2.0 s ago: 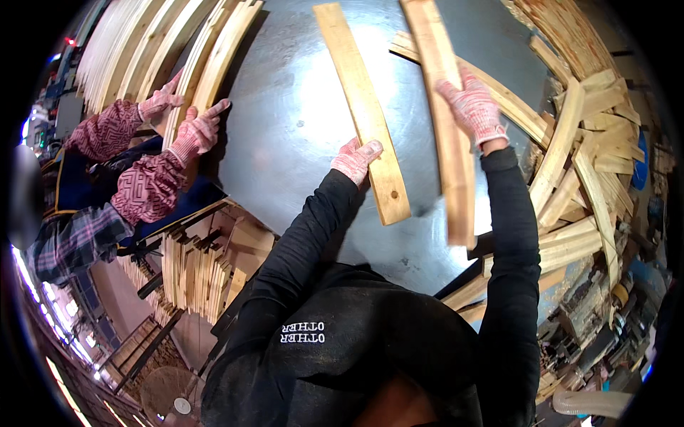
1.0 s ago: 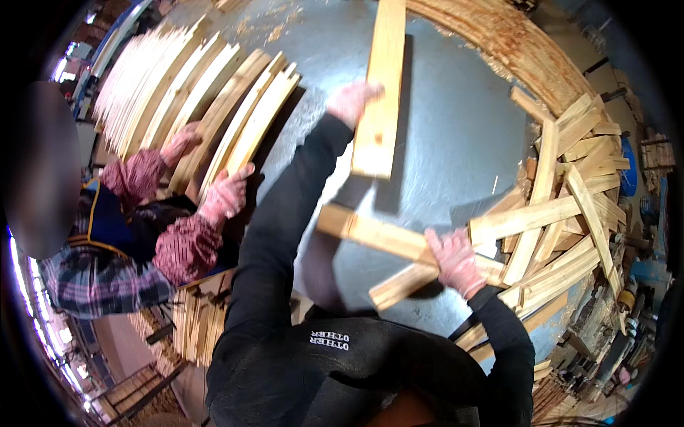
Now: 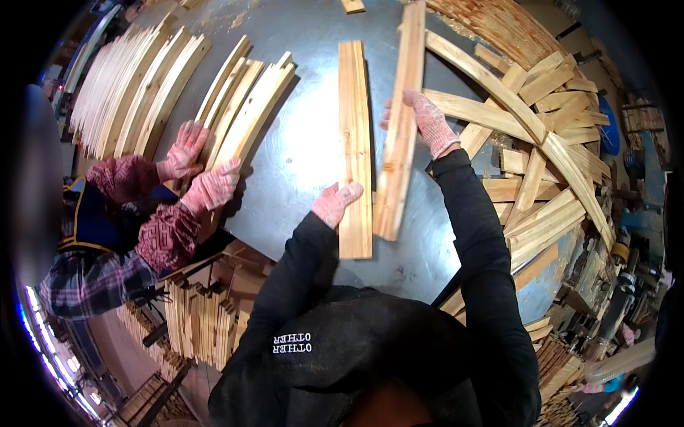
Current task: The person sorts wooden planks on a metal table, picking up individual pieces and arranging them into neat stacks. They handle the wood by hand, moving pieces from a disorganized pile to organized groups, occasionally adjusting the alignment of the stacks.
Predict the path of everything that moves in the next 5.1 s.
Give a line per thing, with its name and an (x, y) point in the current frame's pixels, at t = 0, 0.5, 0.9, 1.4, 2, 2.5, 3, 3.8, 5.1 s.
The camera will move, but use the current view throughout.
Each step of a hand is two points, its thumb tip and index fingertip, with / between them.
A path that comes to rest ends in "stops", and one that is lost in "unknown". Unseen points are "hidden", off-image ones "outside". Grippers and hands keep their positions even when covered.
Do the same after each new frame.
tan wooden plank: (402, 123) (390, 131) (390, 131) (390, 131) (390, 131) (390, 131) (390, 131) (390, 131) (321, 183)
streaked wooden plank: (355, 149) (350, 146) (317, 183) (282, 160) (332, 139) (300, 135) (225, 163) (213, 98) hidden
wide pale wooden plank: (489, 81) (489, 81) (489, 81) (409, 40) (313, 115) (332, 110) hidden hidden hidden
curved wooden plank: hidden hidden hidden (499, 169) (499, 169) (499, 169) (409, 134) (356, 216) (229, 138)
pale wooden plank: hidden hidden hidden hidden hidden hidden (497, 184) (427, 157) (424, 199)
left hand: (358, 190)/(360, 186) (353, 192)/(354, 192) (296, 199)/(286, 187) (281, 202)/(270, 203) (332, 137)/(336, 138) (308, 146)/(311, 139) (231, 195)/(220, 187) (334, 266)/(329, 246) (311, 182)/(352, 175)
right hand: (403, 89)/(394, 96) (356, 142)/(374, 132) (353, 129)/(358, 107) (436, 99)/(461, 77) (336, 180)/(362, 149) (354, 181)/(363, 173) (424, 147)/(417, 118) (460, 166)/(448, 132) (423, 205)/(423, 200)

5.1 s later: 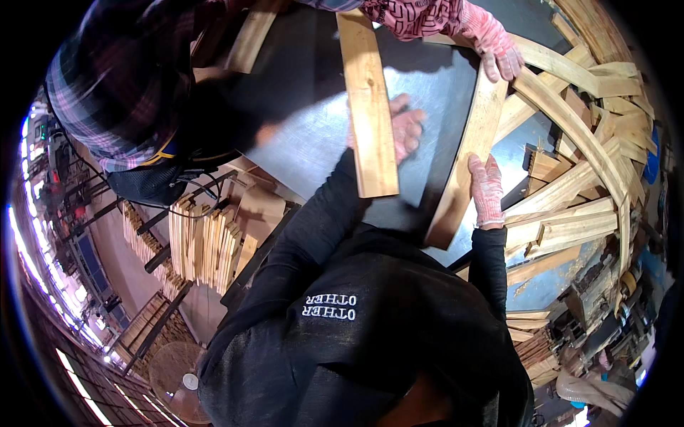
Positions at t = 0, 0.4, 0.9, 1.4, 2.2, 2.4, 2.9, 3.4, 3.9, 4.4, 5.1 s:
tan wooden plank: (367, 101) (288, 98) (294, 101) stops
pale wooden plank: (472, 149) (456, 138) (541, 198) (516, 186) (501, 188) (471, 178) (443, 137) (413, 99) (386, 93) (382, 102) (350, 106)
brown wooden plank: hidden hidden hidden (570, 234) (525, 216) (461, 186) (455, 157) (435, 113) (395, 97) (389, 111) (360, 117)
curved wooden plank: hidden hidden hidden hidden hidden hidden (488, 268) (442, 139) (402, 101) (398, 113) (370, 121)
pale curved wooden plank: hidden hidden hidden hidden (567, 279) (567, 279) (568, 270) (518, 113) (542, 138) (542, 56) (542, 56)
knotty brown wooden plank: hidden hidden hidden hidden hidden hidden hidden (509, 178) (509, 178) (447, 147) outside
wide curved wooden plank: hidden hidden hidden hidden hidden hidden hidden (551, 177) (551, 177) (551, 177) (545, 71)
left hand: (351, 99)/(404, 101) (284, 144)/(277, 130) (446, 205)/(452, 163) (481, 214)/(484, 196) (474, 207)/(473, 190) (462, 205)/(461, 188) (450, 186)/(445, 163) (428, 162)/(403, 124) (372, 128)/(353, 92) (383, 160)/(346, 114) (375, 19)/outside
right hand: (471, 155)/(470, 149) (462, 180)/(473, 172) (526, 225)/(533, 217) (520, 232)/(541, 248) (466, 243)/(493, 245) (512, 226)/(543, 247) (480, 284)/(521, 256) (459, 162)/(470, 137) (460, 199)/(485, 186) (418, 171)/(456, 148) (551, 90)/(541, 75)

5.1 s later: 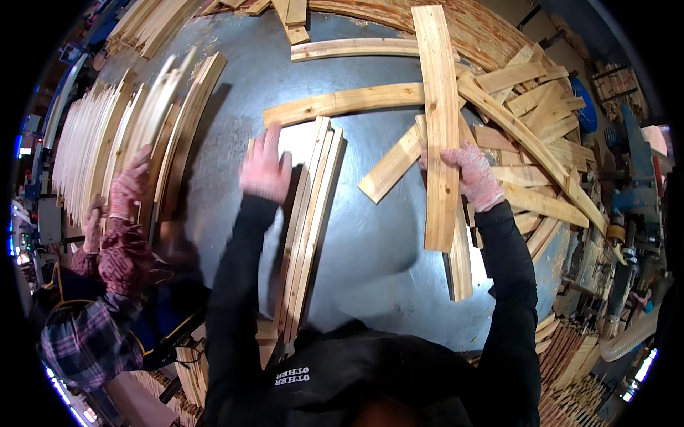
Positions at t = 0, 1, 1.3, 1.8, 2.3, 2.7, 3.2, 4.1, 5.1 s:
knotty brown wooden plank: (347, 100) (264, 174) (278, 214) (286, 239) (269, 225) (238, 209) (248, 232) hidden hidden
wide curved wooden plank: (441, 128) (243, 155) (254, 196) (264, 243) (253, 223) (228, 208) (240, 228) hidden hidden
golden wooden plank: hidden (234, 279) (225, 244) (246, 234) (239, 213) (220, 207) (231, 223) hidden hidden
pale knotty wooden plank: hidden hidden hidden hidden hidden (448, 113) (415, 173) (315, 223) (328, 245)
curved wooden plank: hidden hidden hidden hidden hidden hidden (384, 82) (429, 105) hidden
small bundle of curved planks: hidden hidden hidden hidden hidden hidden hidden (229, 234) (236, 219)
left hand: (287, 161)/(271, 131) (217, 218)/(204, 205) (248, 310)/(207, 267) (244, 279)/(245, 281) (261, 287)/(234, 265) (235, 294)/(204, 273) (410, 255)/(400, 225) (316, 271)/(275, 247) (240, 279)/(204, 255)
right hand: (445, 154)/(434, 143) (275, 141)/(269, 133) (266, 187)/(253, 193) (271, 213)/(259, 216) (260, 214)/(251, 202) (449, 142)/(461, 107) (427, 175)/(429, 163) (442, 169)/(435, 177) (468, 136)/(480, 114)

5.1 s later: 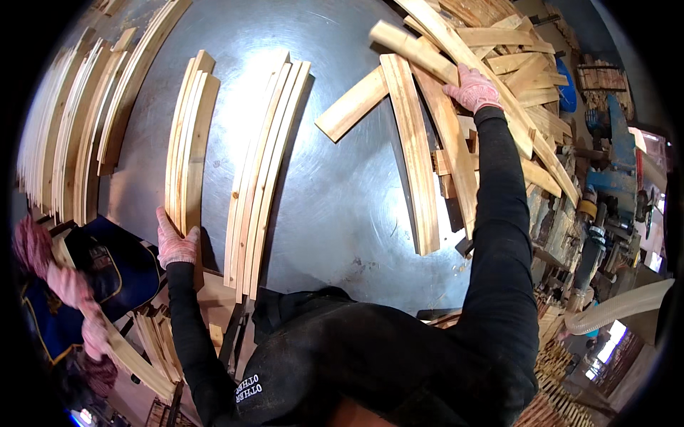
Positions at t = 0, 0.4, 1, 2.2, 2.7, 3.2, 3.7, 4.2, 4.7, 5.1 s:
pale wooden plank: (444, 69) (403, 132) (282, 159) (276, 166) hidden hidden hidden hidden hidden hidden
pinkish wooden plank: (414, 149) (414, 149) (375, 172) (289, 168) (289, 163) (289, 163) hidden hidden hidden hidden
tan wooden plank: (454, 149) (454, 149) (454, 149) (442, 118) (332, 136) (354, 146) (284, 157) (284, 157) hidden hidden
reddish streaked wooden planks: hidden hidden hidden (448, 38) (435, 35) (480, 124) (461, 178) (415, 179) (315, 168) (298, 164)
pair of golden wooden planks: (358, 101) (358, 101) (358, 101) (358, 101) (358, 101) (358, 101) (405, 78) (368, 185) (173, 190) (248, 190)
left hand: (193, 231)/(154, 207) (290, 211)/(277, 173) (279, 234)/(255, 206) (269, 221)/(222, 197) (356, 181)/(350, 180) (362, 169)/(377, 170) (383, 124)/(353, 85) (347, 225)/(346, 205) (197, 242)/(185, 216) (258, 244)/(245, 218)
right hand: (446, 86)/(462, 67) (404, 110)/(394, 100) (378, 186)/(371, 170) (432, 150)/(458, 127) (455, 74)/(474, 44) (489, 110)/(465, 110) (466, 205)/(433, 187) (398, 191)/(402, 182) (306, 166)/(324, 162) (290, 245)/(305, 219)

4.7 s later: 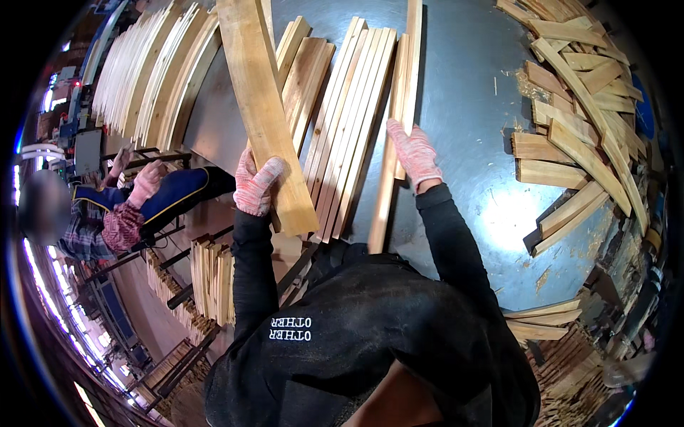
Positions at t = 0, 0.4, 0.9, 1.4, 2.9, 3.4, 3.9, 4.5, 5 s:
reddish streaked wooden planks: (398, 128) (383, 123) hidden hidden hidden hidden hidden hidden hidden
pair of golden wooden planks: (264, 112) (331, 121) (539, 219) (523, 330) hidden hidden hidden hidden hidden
curved wooden plank: (566, 213) (566, 213) (566, 213) (566, 213) (566, 213) (541, 153) (296, 126) (254, 104) (245, 114)
small bundle of curved planks: (299, 91) (299, 91) (299, 91) (299, 91) (299, 91) (284, 112) (271, 115) (244, 104) (238, 110)
large bundle of pale planks: (347, 128) (347, 128) (347, 128) (347, 128) (347, 128) (347, 128) (347, 128) (347, 128) (366, 126)
left hand: (275, 159)/(269, 140) (332, 174)/(325, 153) (431, 243)/(437, 194) (379, 221)/(386, 188) (352, 100)/(326, 76) (303, 184)/(266, 142) (266, 161)/(243, 138) (233, 159)/(208, 133) (364, 112)/(349, 78)
right hand: (389, 124)/(407, 128) (363, 197)/(382, 178) (501, 218)/(528, 215) (521, 316)/(514, 330) (550, 224)/(550, 230) (503, 164)/(538, 151) (270, 160)/(294, 137) (432, 152)/(446, 136) (379, 104)/(396, 97)

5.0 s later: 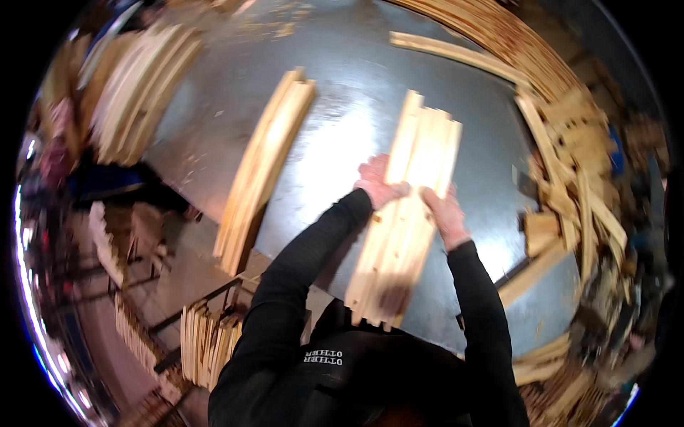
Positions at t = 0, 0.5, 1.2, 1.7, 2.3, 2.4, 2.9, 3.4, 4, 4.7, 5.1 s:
small bundle of curved planks: (260, 165) (260, 165) (260, 165) (260, 165) (260, 165) (267, 159) (262, 146) (272, 149) (274, 139) (184, 100) (186, 108)
large bundle of pale planks: (408, 208) (482, 136) (390, 163) (398, 160) (389, 161) (389, 161) (389, 161) (415, 174) (331, 146) (195, 101) (196, 105)
orange-tinted wooden plank: hidden hidden (396, 156) (396, 156) (435, 123) (454, 78) (308, 170) (291, 153) hidden hidden hidden
tan wooden plank: hidden hidden hidden hidden hidden hidden hidden hidden (276, 177) (111, 241) (93, 257)
left hand: (411, 195)/(391, 155) (407, 50)/(411, 33) (346, 208)/(329, 187) (394, 244)/(369, 215) (357, 235)/(316, 196) (285, 209)/(239, 180) (246, 195)/(220, 170) (248, 210)/(223, 172) (259, 204)/(234, 169) (113, 279)/(121, 267) (99, 264)/(99, 281)
right hand: (424, 189)/(433, 180) (546, 109)/(504, 82) (432, 158)/(443, 140) (395, 62)/(403, 64) (430, 76)/(425, 55) outside (280, 198)/(277, 200) (436, 179)/(469, 184) (321, 152)/(357, 143) (177, 105)/(201, 94) (209, 111)/(214, 119)

